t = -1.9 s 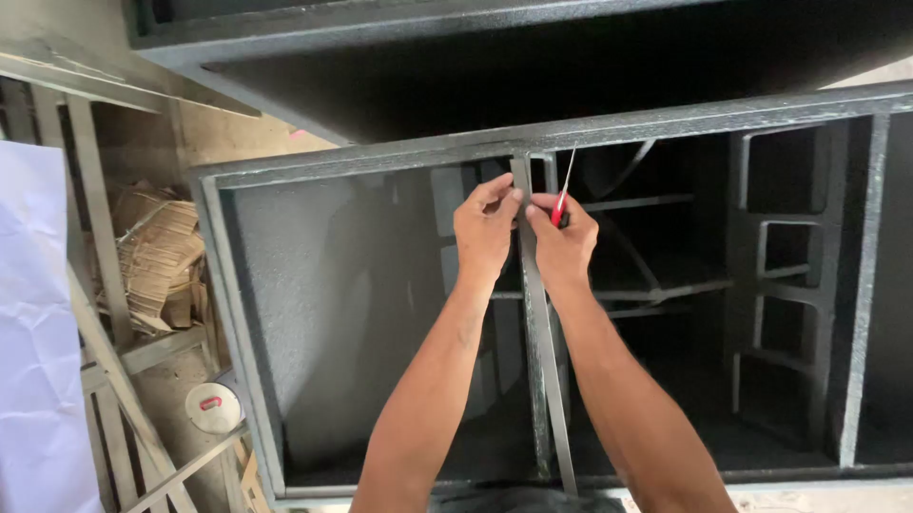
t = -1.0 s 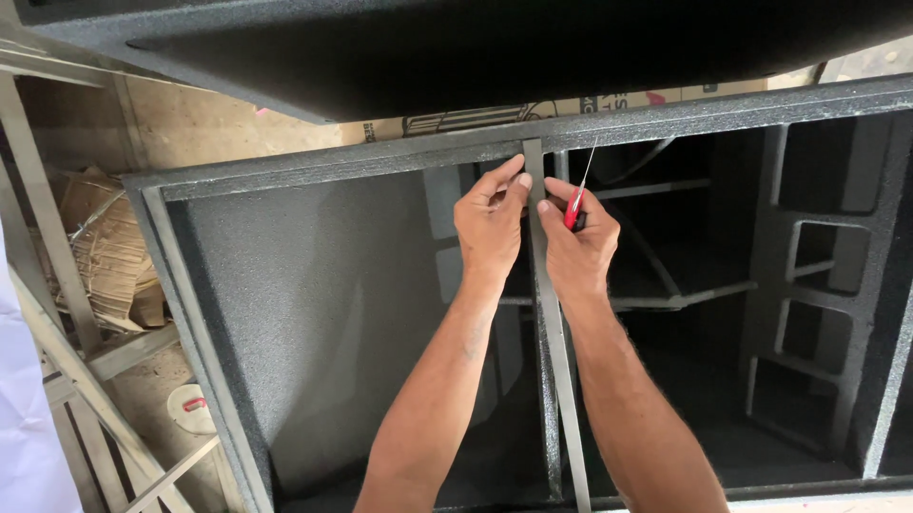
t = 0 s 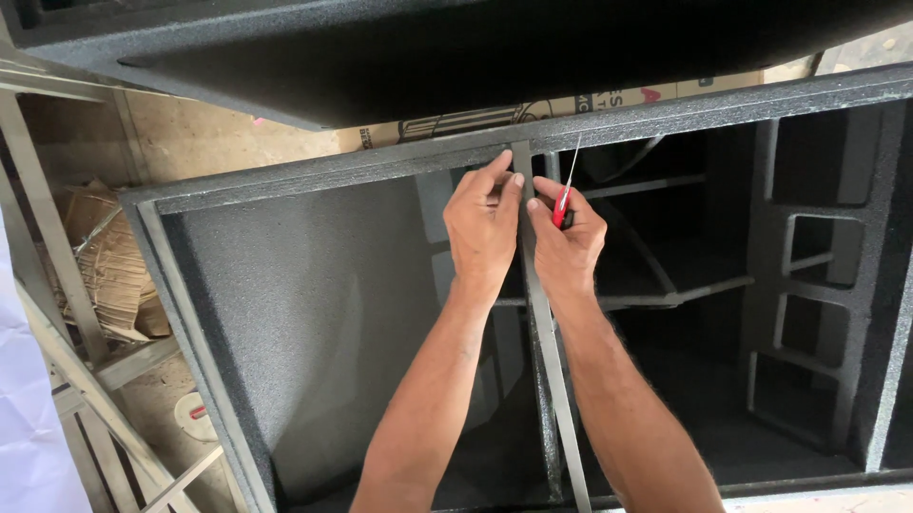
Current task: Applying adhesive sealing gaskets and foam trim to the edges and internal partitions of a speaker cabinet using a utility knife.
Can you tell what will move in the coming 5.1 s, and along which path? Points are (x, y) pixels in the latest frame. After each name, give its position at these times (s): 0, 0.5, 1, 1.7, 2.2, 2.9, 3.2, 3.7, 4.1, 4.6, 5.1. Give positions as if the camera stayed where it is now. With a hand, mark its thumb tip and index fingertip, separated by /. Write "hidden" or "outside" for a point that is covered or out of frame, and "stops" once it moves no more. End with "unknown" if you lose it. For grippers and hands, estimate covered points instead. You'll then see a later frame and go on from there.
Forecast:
red utility knife: (562, 205) (564, 233) (587, 439) outside (577, 503) (575, 500) (577, 502) outside outside outside outside
narrow gray foam strip: (546, 331) (545, 338) (543, 344) (542, 351) (541, 345) (538, 321) (535, 321) (542, 336) (545, 349) (535, 340) (538, 356)
left hand: (519, 180)/(510, 152) (504, 179)/(522, 151) (516, 172)/(511, 178) (495, 171)/(529, 158) (520, 193)/(512, 201) (524, 227)/(519, 237) (517, 237)/(515, 248) (535, 288)/(532, 293) (534, 291)/(531, 302) (524, 303)/(519, 308) (535, 346)/(528, 352)
right hand: (533, 207)/(540, 183) (536, 237)/(543, 223) (557, 437)/(555, 418) (551, 503)/(557, 492) (549, 499)/(556, 490) (549, 499)/(554, 493) (550, 500)/(554, 495) outside outside outside/(554, 512) outside/(555, 509)

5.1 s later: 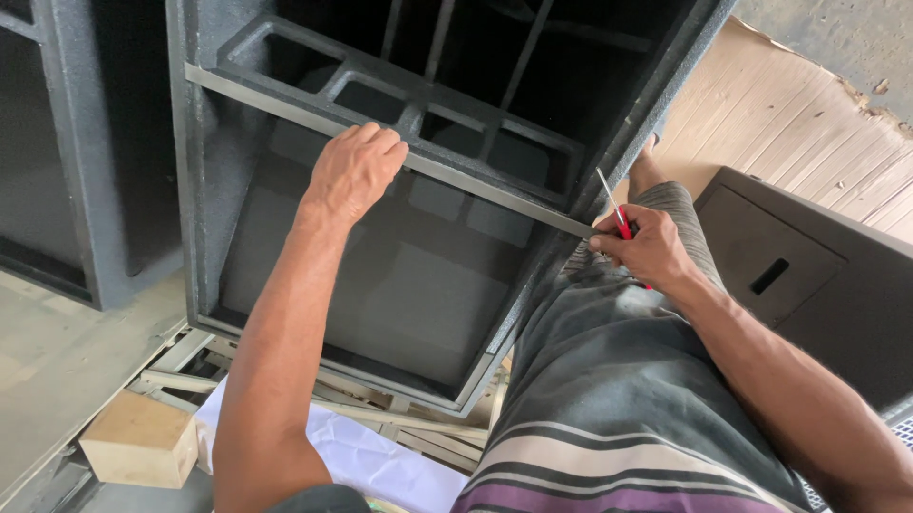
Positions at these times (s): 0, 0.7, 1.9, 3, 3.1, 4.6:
red utility knife: (623, 228) (620, 225) (616, 225) (625, 214) (630, 215) (625, 173)
narrow gray foam strip: (405, 157) (397, 149) (413, 157) (384, 207) (371, 204) (484, 337)
left hand: (395, 154)/(388, 164) (446, 166)/(433, 178) (524, 203)/(520, 206) (507, 232)/(530, 203) (459, 211)/(478, 177) (597, 227)/(612, 217)
right hand: (590, 246)/(601, 230) (588, 245)/(598, 228) (583, 244)/(592, 228) (591, 234)/(602, 220) (596, 234)/(603, 217) (644, 176)/(597, 178)

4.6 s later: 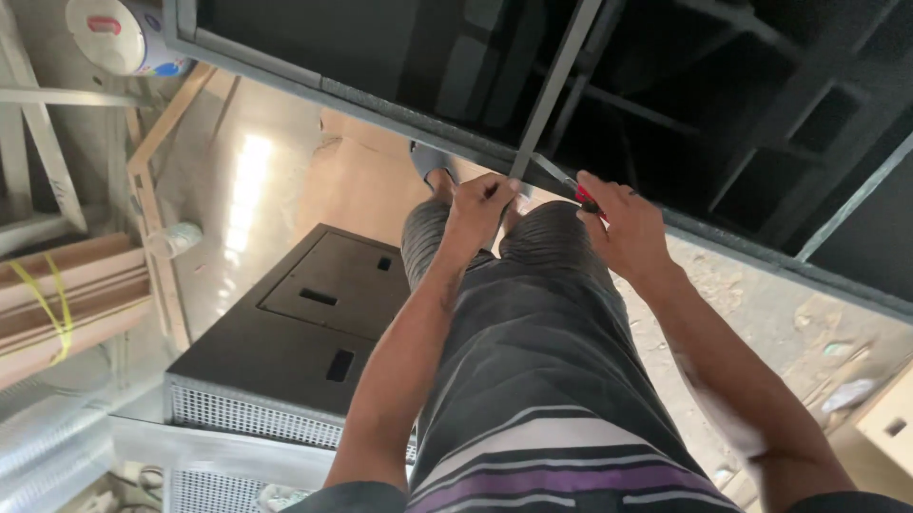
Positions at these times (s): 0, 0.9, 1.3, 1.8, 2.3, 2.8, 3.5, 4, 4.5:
red utility knife: (583, 195) (568, 191) (566, 191) (565, 190) (567, 193) (567, 142) (553, 138) (558, 129) (642, 198)
narrow gray foam strip: (562, 68) (565, 70) (565, 68) (561, 70) (565, 58) outside stops
small dark foam offcut: hidden hidden hidden hidden hidden (426, 234) (417, 298) (383, 296) (364, 276)
left hand: (509, 182)/(515, 193) (514, 187)/(517, 192) (513, 186)/(517, 193) (513, 185)/(515, 193) (512, 191)/(513, 191) (423, 245)/(427, 248) (415, 303)/(414, 303) (376, 308)/(361, 300) (331, 299)/(317, 296)
right hand: (578, 211)/(580, 172) (577, 198)/(560, 175) (575, 199)/(557, 177) (576, 197)/(557, 174) (581, 201)/(562, 176) (533, 165)/(567, 134) (518, 161)/(560, 127) (524, 160)/(568, 119) (616, 210)/(641, 194)

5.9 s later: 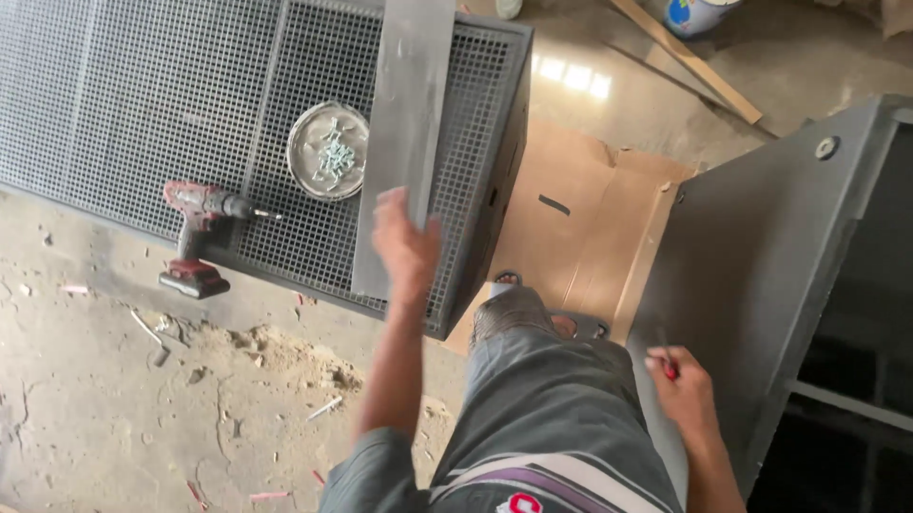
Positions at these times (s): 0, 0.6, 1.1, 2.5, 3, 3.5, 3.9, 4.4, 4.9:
red utility knife: (669, 368) (446, 311) (432, 254) hidden hidden outside outside outside outside
wide gray foam sheet: (408, 121) (411, 155) (390, 136) hidden hidden (550, 286) outside hidden hidden
left hand: (434, 222)/(404, 189) (390, 240)/(361, 203) (382, 272)/(384, 258) unknown
right hand: (652, 363)/(654, 355) (428, 309)/(418, 283) (398, 271)/(397, 264) unknown

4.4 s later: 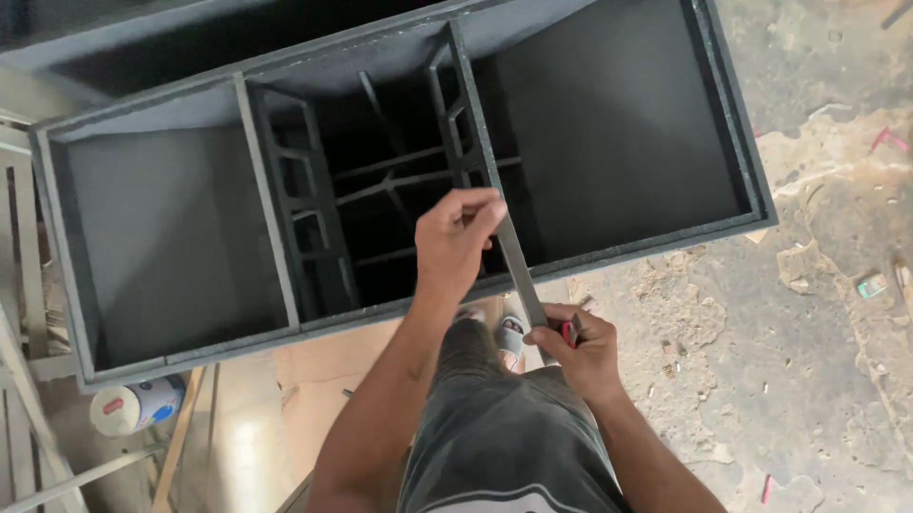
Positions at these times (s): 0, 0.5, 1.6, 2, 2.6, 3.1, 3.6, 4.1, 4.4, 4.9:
red utility knife: (571, 331) (523, 160) (602, 187) (686, 300) (765, 412) (561, 282) (509, 120) (490, 77) (489, 69) (490, 70)
narrow gray foam strip: (524, 285) (494, 165) (555, 213) (581, 307) (521, 333) (516, 244) (492, 155) (487, 141) (485, 131) (483, 129)
left hand: (501, 209)/(495, 198) (468, 84)/(458, 74) (511, 256)/(521, 255) (525, 329)/(531, 310) (509, 372)/(512, 347) (499, 212)/(498, 189) (468, 52)/(455, 49) (459, 44)/(452, 44) stops
right hand: (528, 331)/(535, 307) (493, 163)/(502, 135) (602, 157)/(626, 141) (700, 271)/(734, 262) (707, 384)/(727, 362) (522, 291)/(534, 266) (486, 112)/(490, 96) (473, 77)/(477, 62) stops

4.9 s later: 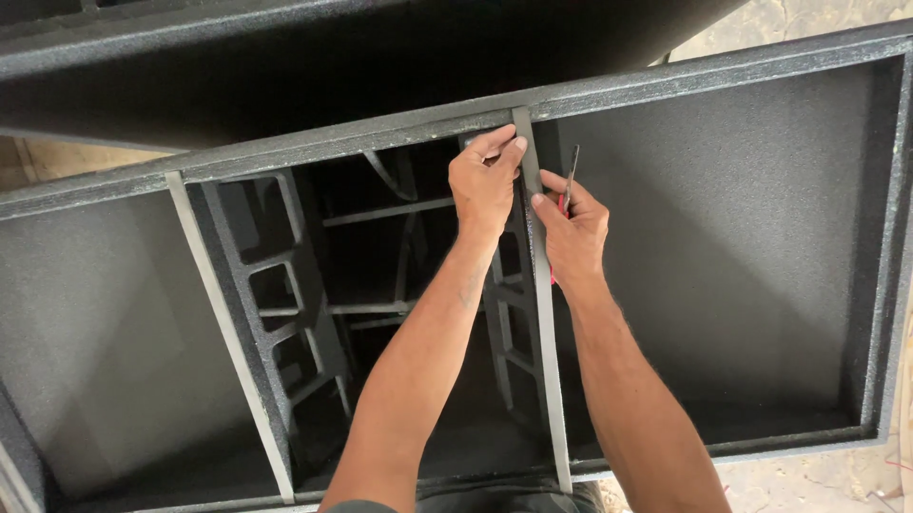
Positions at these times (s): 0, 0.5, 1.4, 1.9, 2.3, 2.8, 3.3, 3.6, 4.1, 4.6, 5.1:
red utility knife: (564, 205) (561, 205) (561, 204) (559, 205) (558, 205) (560, 204) (569, 248) (578, 312) (589, 443) (586, 489) (579, 486)
left hand: (523, 141)/(512, 128) (521, 142)/(510, 130) (520, 143)/(511, 131) (522, 139)/(515, 125) (510, 128)/(523, 113) (506, 122)/(521, 109) (505, 131)/(513, 121) (507, 140)/(527, 126) (524, 132)/(514, 142) (509, 122)/(511, 128) (500, 128)/(511, 131)
right hand: (535, 203)/(545, 179) (534, 203)/(543, 179) (534, 204)/(542, 180) (535, 201)/(543, 177) (532, 201)/(540, 177) (537, 201)/(540, 179) (539, 250)/(543, 230) (554, 311)/(551, 313) (567, 447)/(567, 431) (564, 487)/(564, 479) (557, 481)/(565, 481)

